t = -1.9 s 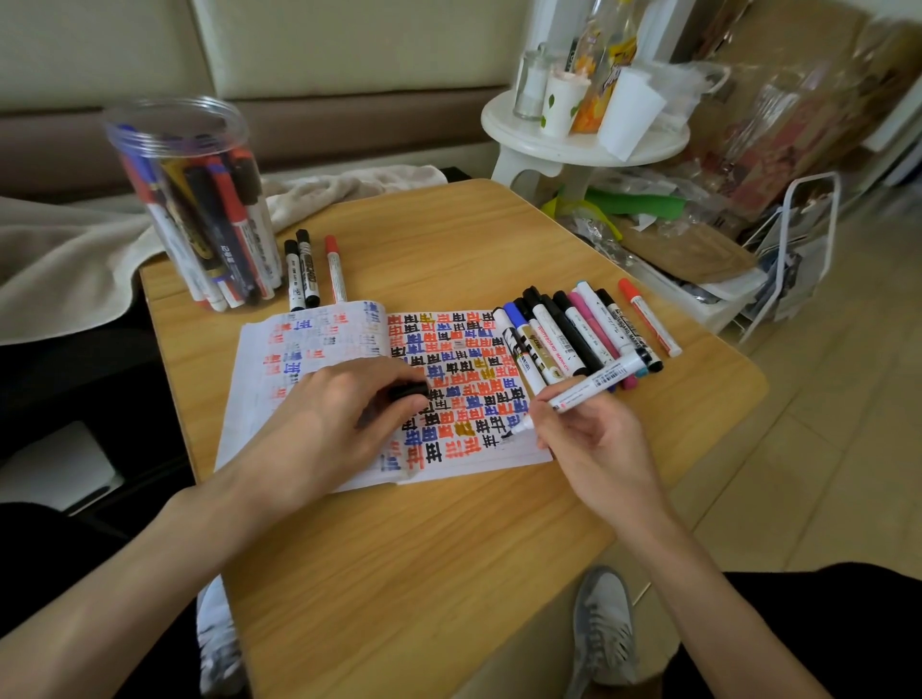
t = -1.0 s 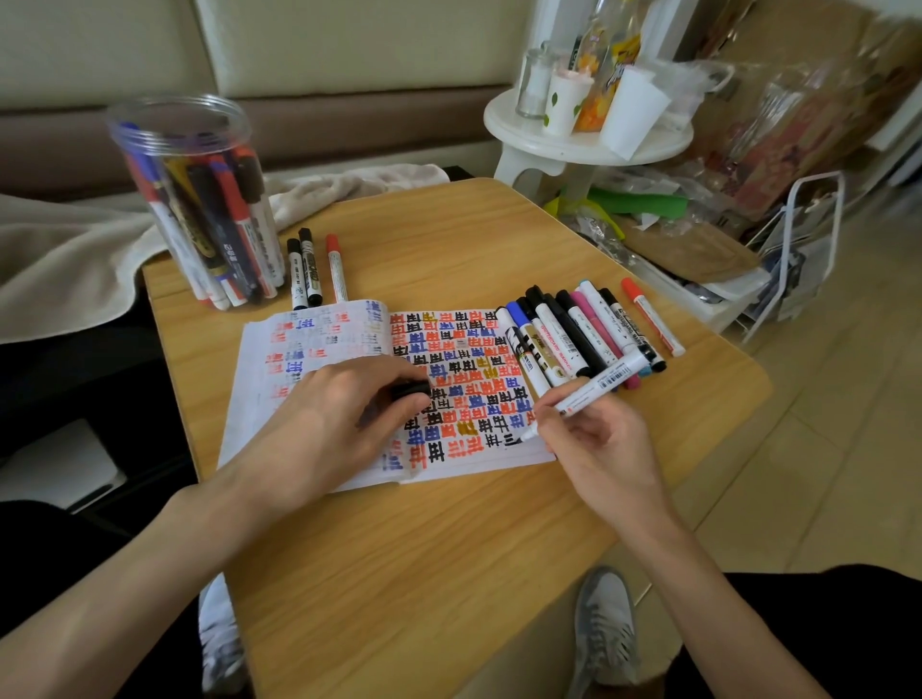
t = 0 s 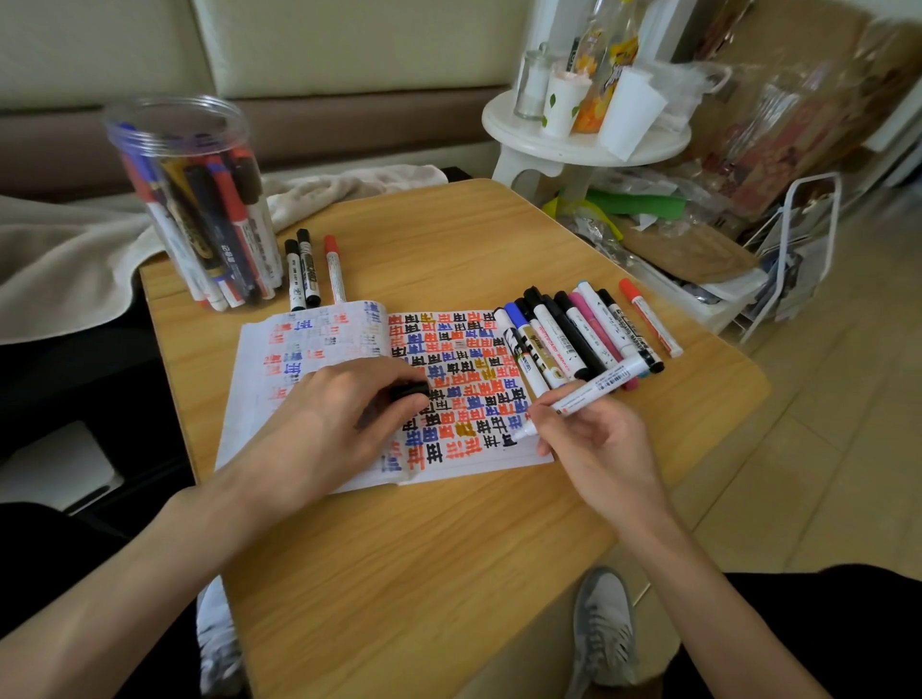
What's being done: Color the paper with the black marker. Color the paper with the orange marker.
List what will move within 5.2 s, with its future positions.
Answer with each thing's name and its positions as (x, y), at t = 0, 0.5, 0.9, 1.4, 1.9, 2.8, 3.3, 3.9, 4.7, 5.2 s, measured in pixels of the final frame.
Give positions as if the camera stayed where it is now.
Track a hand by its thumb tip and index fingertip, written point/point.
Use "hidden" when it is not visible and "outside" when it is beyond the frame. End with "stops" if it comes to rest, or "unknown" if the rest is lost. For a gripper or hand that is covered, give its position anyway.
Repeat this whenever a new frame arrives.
white marker with black tip and barcode: (586, 392) (586, 391) (586, 391) (590, 381) (552, 366) (491, 359) (450, 322) outside hidden hidden
black marker cap: (409, 389) (411, 389) (411, 383) (434, 388) (433, 376) (407, 364) (365, 319) outside hidden hidden
left hand: (427, 401)/(433, 384) (426, 401)/(432, 382) (422, 395)/(436, 370) (438, 401)/(447, 373) (434, 393)/(443, 365) (404, 368)/(420, 355) (369, 333)/(378, 317) outside (209, 190)/(165, 151) (283, 279)/(284, 245)
right hand: (531, 419)/(532, 413) (533, 418)/(533, 415) (534, 417)/(535, 413) (537, 393)/(534, 385) (501, 378)/(499, 366) (449, 374)/(453, 349) (455, 342)/(458, 324) (353, 310)/(349, 278) (339, 300)/(329, 267) (326, 273)/(342, 292)

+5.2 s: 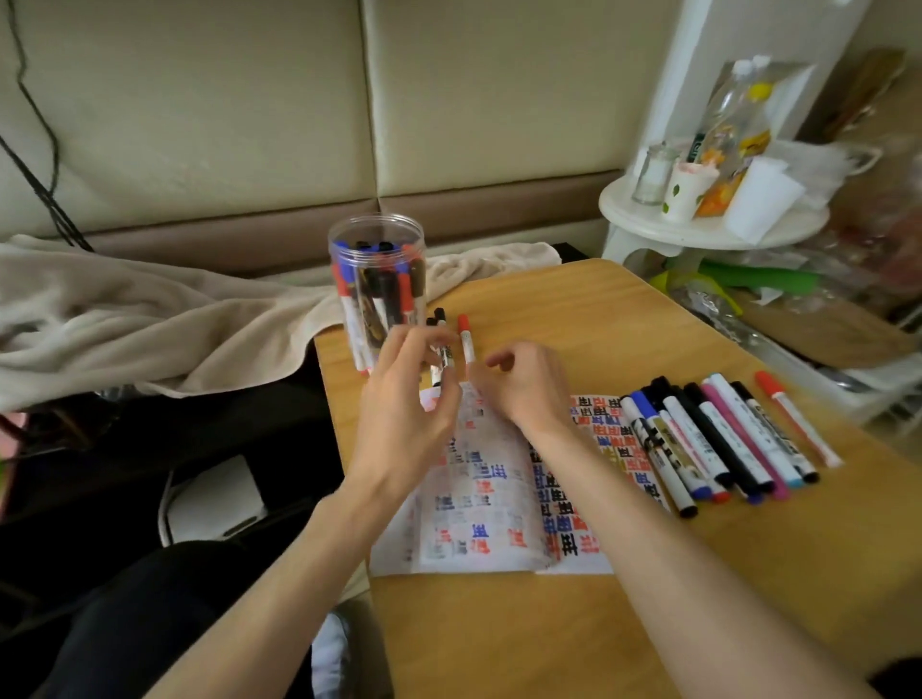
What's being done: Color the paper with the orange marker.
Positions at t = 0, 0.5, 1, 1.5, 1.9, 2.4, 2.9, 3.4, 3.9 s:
orange and white marker: (468, 343) (541, 341) (658, 451) (829, 446) (742, 494) (752, 501) (748, 504) stops
orange marker cap: (464, 323) (511, 363) (583, 450) (537, 431) (554, 476) (554, 478) (547, 481) stops
left hand: (448, 369)/(454, 342) (485, 393)/(485, 359) (603, 464)/(598, 444) (545, 437)/(559, 440) (581, 501)/(581, 471) (582, 503)/(582, 472) (576, 505)/(572, 473) stops
right hand: (469, 357)/(480, 373) (572, 311)/(581, 312) (650, 442)/(635, 443) (810, 433)/(786, 432) (723, 493)/(711, 476) (718, 508)/(712, 488) (704, 515)/(711, 493) (697, 522)/(708, 494) (699, 527)/(710, 500)

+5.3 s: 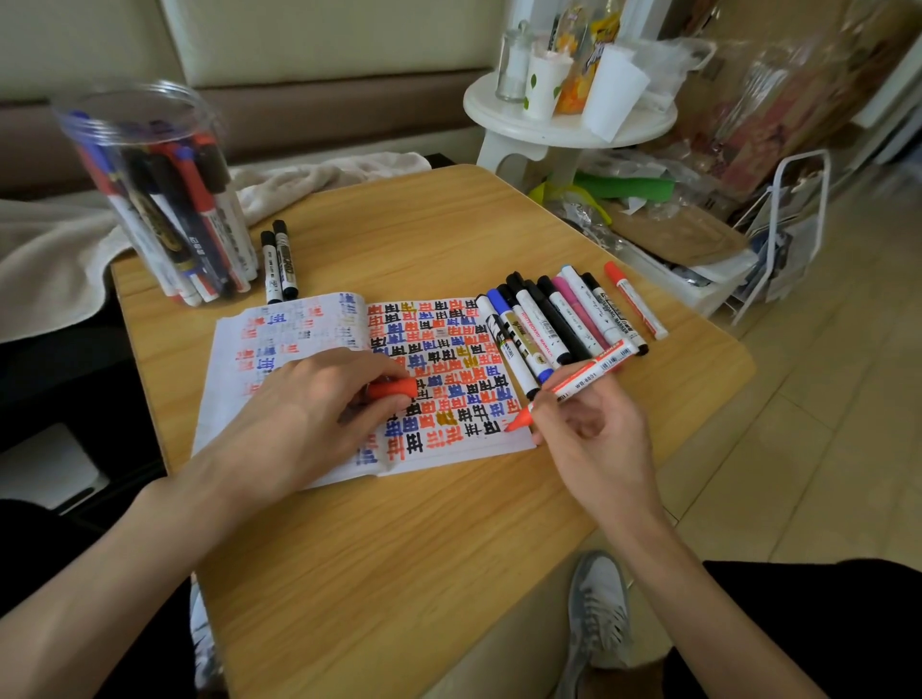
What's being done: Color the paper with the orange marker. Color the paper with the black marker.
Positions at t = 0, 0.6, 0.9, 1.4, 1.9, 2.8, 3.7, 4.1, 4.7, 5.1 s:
orange and white marker: (575, 382) (587, 376) (583, 381) (532, 360) (483, 355) (441, 333) (589, 295) (579, 301) (562, 298) (562, 298)
orange marker cap: (393, 389) (394, 388) (399, 387) (419, 389) (416, 378) (383, 344) (568, 274) (560, 283) stops
left hand: (408, 403)/(411, 377) (410, 405)/(412, 377) (406, 404)/(415, 373) (422, 403)/(420, 378) (416, 390)/(416, 372) (381, 346)/(390, 331) (419, 327)/(425, 301) (414, 328)/(421, 303) (327, 309)/(331, 289) (262, 334)/(268, 311)
right hand: (533, 401)/(543, 376) (546, 392)/(551, 372) (540, 398)/(547, 377) (506, 369)/(505, 361) (458, 374)/(456, 364) (457, 346)/(463, 321) (594, 306)/(611, 304) (592, 307)/(603, 307) (406, 299)/(430, 290) (272, 276)/(304, 267)

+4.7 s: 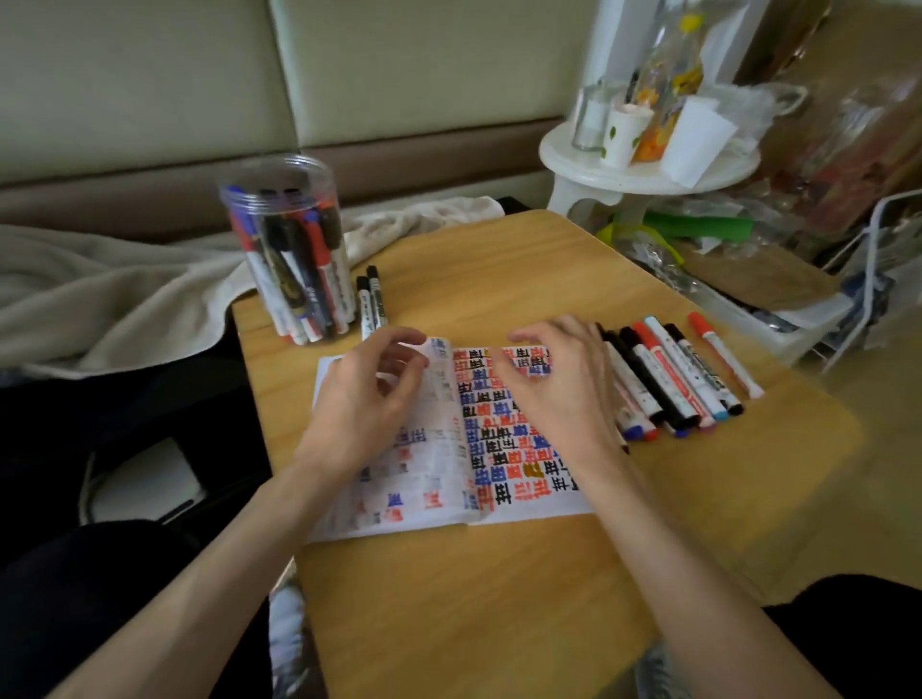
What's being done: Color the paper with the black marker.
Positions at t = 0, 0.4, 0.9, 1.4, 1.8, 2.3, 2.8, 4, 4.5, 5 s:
black whiteboard marker with large lettering: (377, 298) (377, 298) (405, 288) (526, 355) (601, 389) (620, 397) (680, 389) (668, 430) stops
black marker cap: (372, 271) (372, 271) (379, 285) (466, 371) (522, 398) (537, 412) (509, 412) (498, 429) stops
left hand: (422, 357)/(425, 338) (363, 378)/(368, 357) (366, 377)/(373, 353) (480, 379)/(477, 361) (549, 407)/(537, 400) (550, 417)/(541, 448) (538, 424)/(534, 441) (520, 444)/(527, 425) stops
right hand: (493, 350)/(514, 339) (368, 321)/(394, 312) (416, 290)/(425, 287) (595, 330)/(583, 343) (571, 383)/(559, 395) (590, 400)/(576, 405) (652, 387)/(633, 390) (617, 455)/(623, 429) (618, 459)/(625, 432) (615, 462)/(623, 436)

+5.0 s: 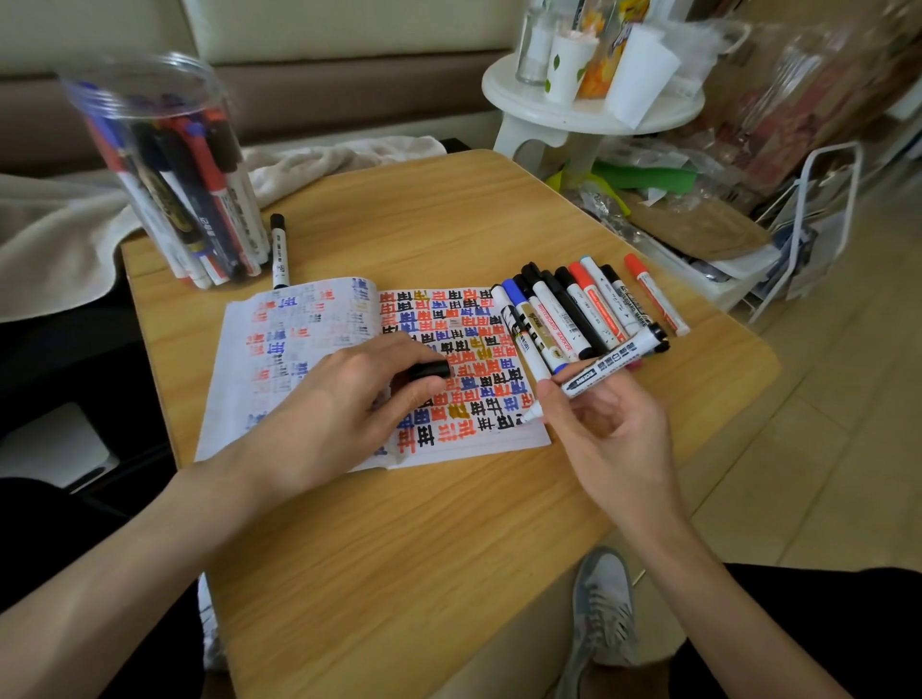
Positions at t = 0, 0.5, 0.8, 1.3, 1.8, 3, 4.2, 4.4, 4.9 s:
black whiteboard marker with large lettering: (596, 372) (603, 368) (596, 369) (605, 366) (610, 365) (512, 302) (390, 322) (368, 299) outside
black marker cap: (426, 370) (427, 371) (426, 371) (427, 372) (428, 372) (389, 337) (289, 315) (264, 267) outside
left hand: (441, 382)/(452, 364) (440, 383)/(453, 365) (442, 385)/(453, 366) (442, 385)/(451, 366) (443, 386)/(452, 367) (398, 350)/(400, 328) (290, 318)/(310, 313) (276, 281)/(291, 269) outside
right hand: (544, 399)/(552, 373) (550, 391)/(557, 364) (544, 392)/(551, 367) (552, 386)/(559, 361) (553, 386)/(562, 358) (461, 313)/(467, 300) (395, 331)/(393, 302) (380, 317)/(376, 288) (288, 256)/(277, 232)

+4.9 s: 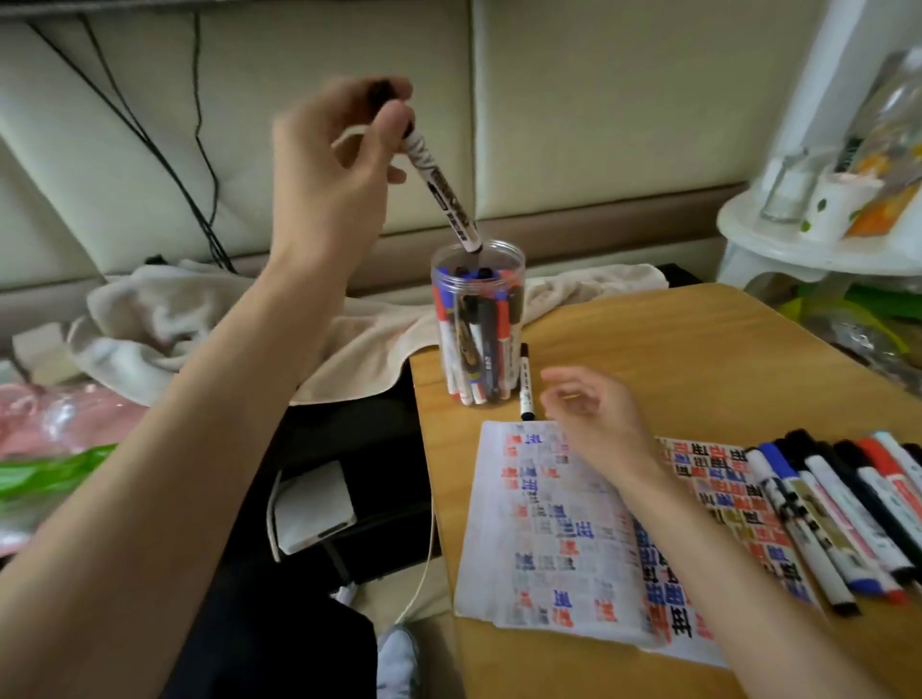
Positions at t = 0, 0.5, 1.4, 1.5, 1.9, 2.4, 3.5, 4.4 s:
black whiteboard marker with large lettering: (431, 173) (443, 228) (450, 283) (454, 295) (470, 343) stops
black marker cap: (385, 101) (426, 151) (433, 210) (431, 229) hidden hidden (494, 327) (494, 327)
white marker with black cap: (526, 382) (526, 382) (526, 382) (526, 382) (526, 382) (533, 378) (832, 527) (841, 556)
left hand: (396, 113)/(404, 98) (432, 158)/(438, 147) (439, 215)/(431, 202) (443, 242)/(432, 224) (478, 337)/(461, 281) (484, 334)/(463, 270) (744, 534)/(731, 543) (745, 556)/(722, 595)
right hand: (545, 394)/(539, 372) (544, 383)/(536, 364) (519, 384)/(528, 357) (519, 382)/(529, 355) (521, 380)/(533, 356) (523, 384)/(542, 395) (803, 514)/(775, 532) (812, 546)/(786, 554)

